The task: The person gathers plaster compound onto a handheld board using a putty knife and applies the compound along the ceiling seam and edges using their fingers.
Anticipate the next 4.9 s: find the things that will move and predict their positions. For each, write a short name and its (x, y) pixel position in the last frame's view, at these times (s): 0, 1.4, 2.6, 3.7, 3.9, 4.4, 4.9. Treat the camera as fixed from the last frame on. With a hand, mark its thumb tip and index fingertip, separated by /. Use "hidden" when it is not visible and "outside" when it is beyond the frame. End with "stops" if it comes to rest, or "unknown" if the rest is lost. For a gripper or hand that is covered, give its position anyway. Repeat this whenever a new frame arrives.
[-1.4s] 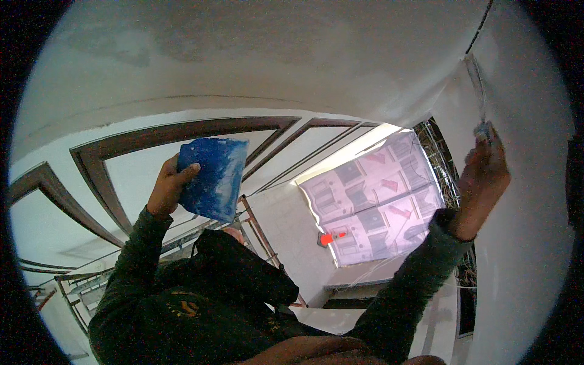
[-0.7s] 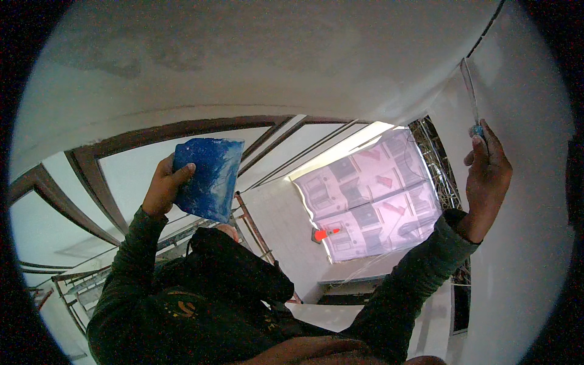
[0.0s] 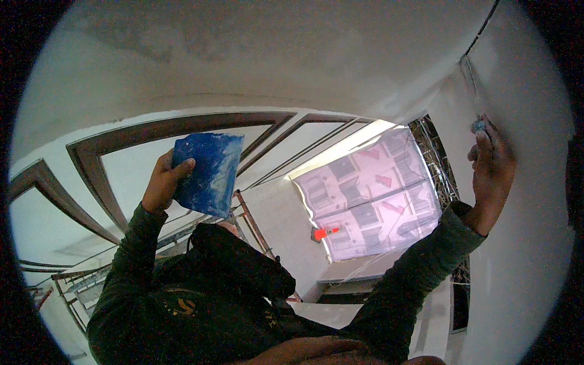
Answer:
blue plaster board: (207, 172) (211, 171) (210, 227) (183, 250) (185, 249) (188, 248) (197, 238)
metal putty knife with teal handle: (476, 106) (475, 126) (249, 257) (232, 241) (231, 245) (227, 250) (238, 236)
left hand: (192, 160)/(196, 151) (196, 160)/(199, 150) (200, 221)/(204, 225) (177, 243)/(179, 248) (177, 242)/(181, 247) (184, 240)/(182, 247) (190, 232)/(194, 236)
right hand: (481, 137)/(480, 123) (471, 149)/(475, 141) (248, 262)/(250, 260) (231, 241)/(233, 243) (231, 246)/(234, 248) (230, 252)/(230, 251) (244, 240)/(239, 241)

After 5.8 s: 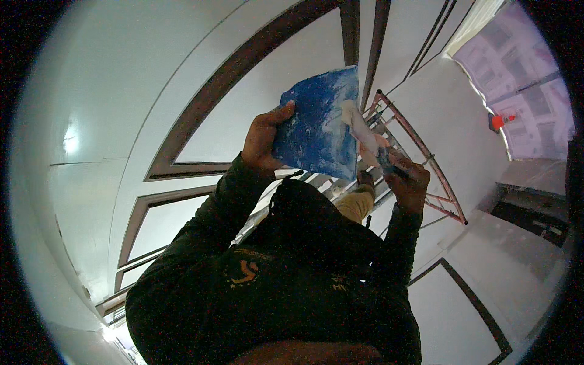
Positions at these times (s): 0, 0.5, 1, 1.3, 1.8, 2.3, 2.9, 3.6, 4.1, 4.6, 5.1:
blue plaster board: (319, 123) (302, 82) (290, 101) (257, 87) (214, 115) (192, 137) (180, 158) (243, 158) (250, 155) (257, 168) (251, 159)
metal putty knife with teal handle: (375, 148) (399, 116) (355, 53) (318, 37) (332, 74) (347, 119) (312, 96) (207, 99) (199, 126) (211, 126) (263, 206)
left hand: (292, 101)/(312, 105) (259, 79)/(287, 75) (252, 110)/(284, 98) (220, 100)/(251, 87) (190, 124)/(205, 110) (159, 141)/(187, 118) (147, 156)/(175, 130) (203, 146)/(235, 135) (213, 142)/(242, 135) (219, 143)/(245, 140) (214, 141)/(237, 137)
right hand: (385, 173)/(389, 154) (403, 163)/(394, 116) (341, 139)/(343, 110) (327, 114)/(321, 102) (335, 105)/(336, 87) (336, 165)/(368, 118) (325, 187)/(348, 92) (308, 121)/(298, 110) (318, 128)/(316, 103) (265, 171)/(247, 163) (270, 146)/(249, 140)

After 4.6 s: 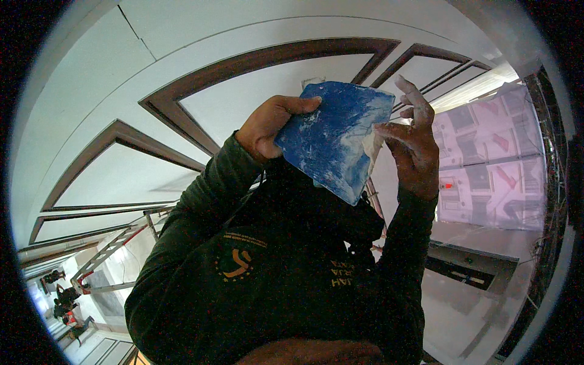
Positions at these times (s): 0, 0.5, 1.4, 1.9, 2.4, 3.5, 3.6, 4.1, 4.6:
blue plaster board: (335, 136) (333, 126) (311, 104) (296, 97) (295, 97) (301, 99) (300, 99) (304, 101) (361, 121)
metal putty knife with teal handle: (312, 82) (321, 170) (307, 144) (296, 136) (295, 135) (303, 141) (302, 140) (324, 101) (350, 55)
left hand: (316, 99)/(331, 110) (310, 95)/(327, 104) (284, 89)/(299, 89) (272, 83)/(289, 86) (269, 84)/(286, 85) (279, 88)/(291, 90) (279, 84)/(291, 86) (280, 84)/(291, 84) (346, 76)/(348, 84)
right hand: (383, 137)/(377, 126) (383, 124)/(377, 113) unknown

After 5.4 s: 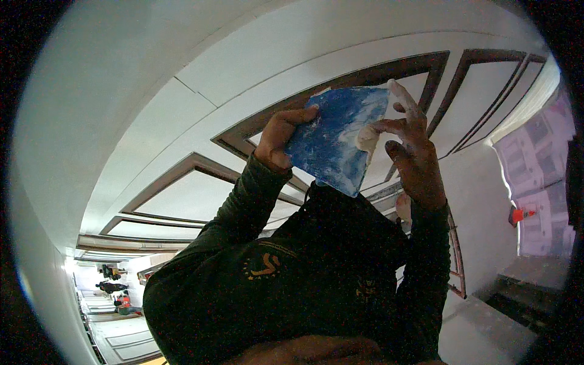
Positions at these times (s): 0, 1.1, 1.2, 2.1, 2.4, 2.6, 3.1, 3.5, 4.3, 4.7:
blue plaster board: (339, 136) (334, 123) (328, 126) (288, 131) (287, 131) (287, 131) (279, 135) (281, 135) (286, 133) (279, 142)
metal putty knife with teal handle: (323, 91) (324, 159) (324, 164) (290, 163) (289, 163) (289, 164) (283, 168) (285, 168) stops
left hand: (312, 107)/(330, 112) (302, 106)/(316, 105) (300, 113)/(312, 112) (263, 126)/(280, 123) (263, 126)/(280, 124) (261, 125)/(278, 124) (257, 132)/(275, 125) stops
right hand: (391, 146)/(376, 123) (392, 134)/(376, 120) (375, 133)/(363, 127) unknown

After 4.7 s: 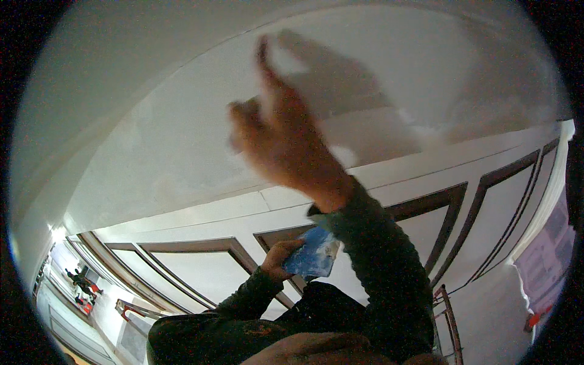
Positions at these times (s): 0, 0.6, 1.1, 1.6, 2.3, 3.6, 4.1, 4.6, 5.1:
blue plaster board: (313, 254) (324, 249) (312, 251) (317, 255) (301, 263) (374, 248) (376, 256) (375, 252) (372, 239)
metal putty knife with teal handle: (315, 275) (316, 277) (308, 278) (314, 282) hidden (342, 282) (341, 286) (341, 279) (348, 267)
left hand: (298, 239)/(311, 238) (308, 241)/(320, 242) (297, 242)/(311, 242) (300, 244)/(313, 244) (287, 248)/(295, 240) (357, 223)/(365, 228) (363, 226)/(374, 233) (362, 223)/(375, 230) (355, 221)/(366, 223)
right hand: (237, 115)/(264, 45) (477, 43)/(473, 37) (264, 58)/(278, 31) (445, 39)/(444, 43) (220, 187)/(208, 114) (434, 228)/(425, 211) (426, 250)/(411, 243) (418, 255)/(404, 243) (407, 245)/(404, 234)

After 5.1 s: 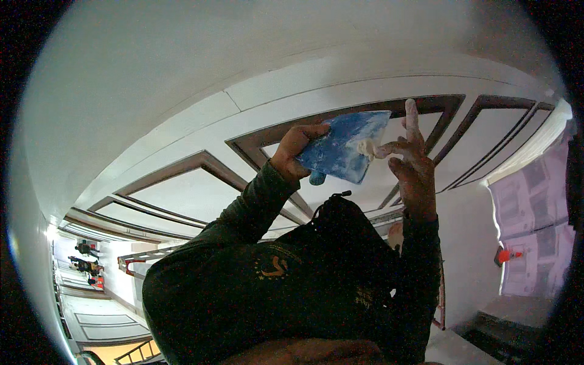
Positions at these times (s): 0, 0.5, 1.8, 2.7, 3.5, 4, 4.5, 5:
blue plaster board: (344, 145) (338, 134) (335, 123) (296, 140) (296, 140) (295, 141) (294, 144) (301, 140)
metal putty knife with teal handle: (318, 177) (316, 167) (327, 151) (288, 170) stops
left hand: (323, 124)/(336, 126) (316, 117)/(330, 119) (308, 114)/(326, 116) (289, 152)/(294, 136) (280, 140)/(291, 132) (278, 138)/(292, 135) stops
right hand: (386, 162)/(383, 146) (385, 144)/(387, 124) (402, 140)/(399, 114) unknown

